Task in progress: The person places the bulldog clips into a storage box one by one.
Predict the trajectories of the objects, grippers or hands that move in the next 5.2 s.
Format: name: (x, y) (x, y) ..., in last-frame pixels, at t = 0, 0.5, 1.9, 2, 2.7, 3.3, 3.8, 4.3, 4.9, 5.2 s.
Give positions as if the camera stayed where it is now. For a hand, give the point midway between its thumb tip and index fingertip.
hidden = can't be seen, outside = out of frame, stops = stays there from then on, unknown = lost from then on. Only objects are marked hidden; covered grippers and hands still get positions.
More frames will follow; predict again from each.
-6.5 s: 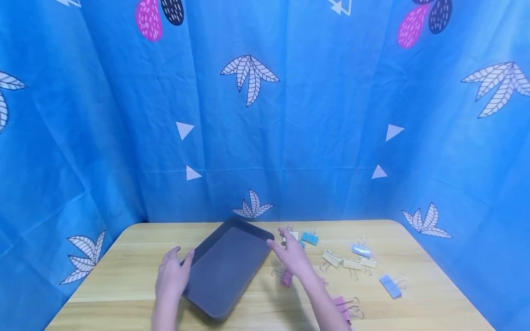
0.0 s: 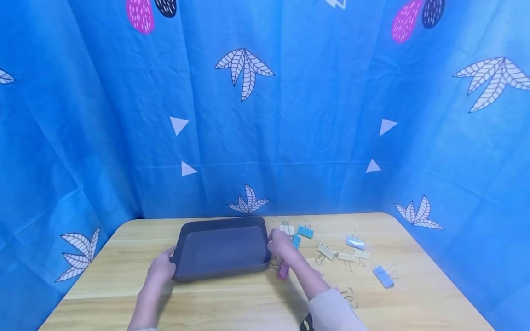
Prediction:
pink bulldog clip: (283, 270) (283, 270) (283, 270) (283, 270) (283, 270) (283, 270) (282, 270) (285, 268) (285, 249) (283, 245)
left hand: (166, 257) (166, 257) (168, 261) (167, 264) (167, 266) (170, 265) (170, 266) (170, 266) (175, 268) (176, 269)
right hand: (267, 244) (267, 242) (269, 232) (271, 232) (279, 237) (279, 255) (278, 268) (284, 266) (285, 246) (285, 243)

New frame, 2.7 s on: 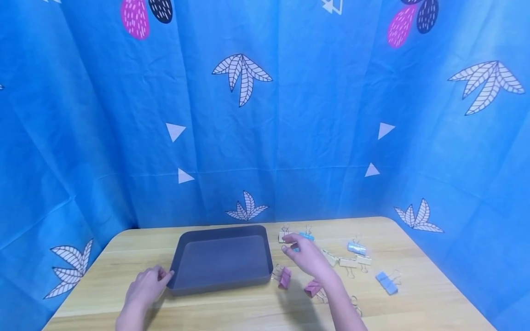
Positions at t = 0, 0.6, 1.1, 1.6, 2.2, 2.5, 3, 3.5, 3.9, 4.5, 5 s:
pink bulldog clip: (285, 278) (285, 278) (284, 278) (287, 277) (286, 256) (284, 252) (284, 251) (285, 255) (284, 257) (272, 255) (263, 257)
right hand: (280, 244) (280, 263) (279, 276) (286, 274) (286, 253) (287, 250) (288, 250) (285, 251) (284, 254) (274, 251) (264, 254)

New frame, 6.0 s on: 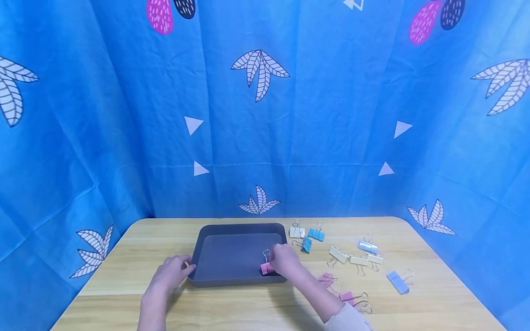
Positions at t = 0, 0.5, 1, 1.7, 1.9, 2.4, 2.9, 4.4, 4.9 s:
right hand: (272, 265) (274, 265) (275, 267) (292, 252) (303, 251) (326, 264) (326, 281) (324, 270) (315, 275)

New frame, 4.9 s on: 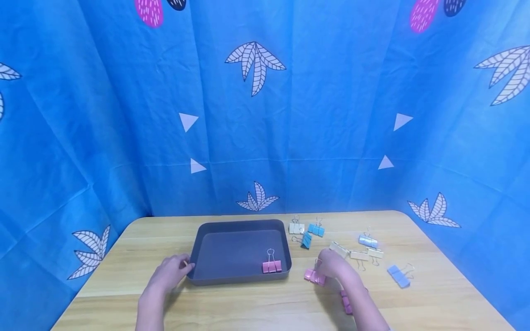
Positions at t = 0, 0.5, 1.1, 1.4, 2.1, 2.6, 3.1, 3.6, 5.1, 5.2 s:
pink bulldog clip: (315, 277) (314, 274) (314, 272) (313, 266) (305, 254) (293, 253) (285, 254) (274, 253) (247, 268) (248, 270)

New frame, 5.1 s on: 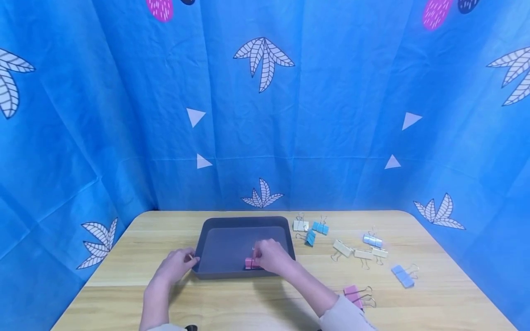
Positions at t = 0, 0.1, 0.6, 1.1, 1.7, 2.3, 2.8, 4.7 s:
right hand: (251, 261) (251, 262) (256, 264) (254, 261) (258, 255) (274, 248) (299, 249) (356, 291)

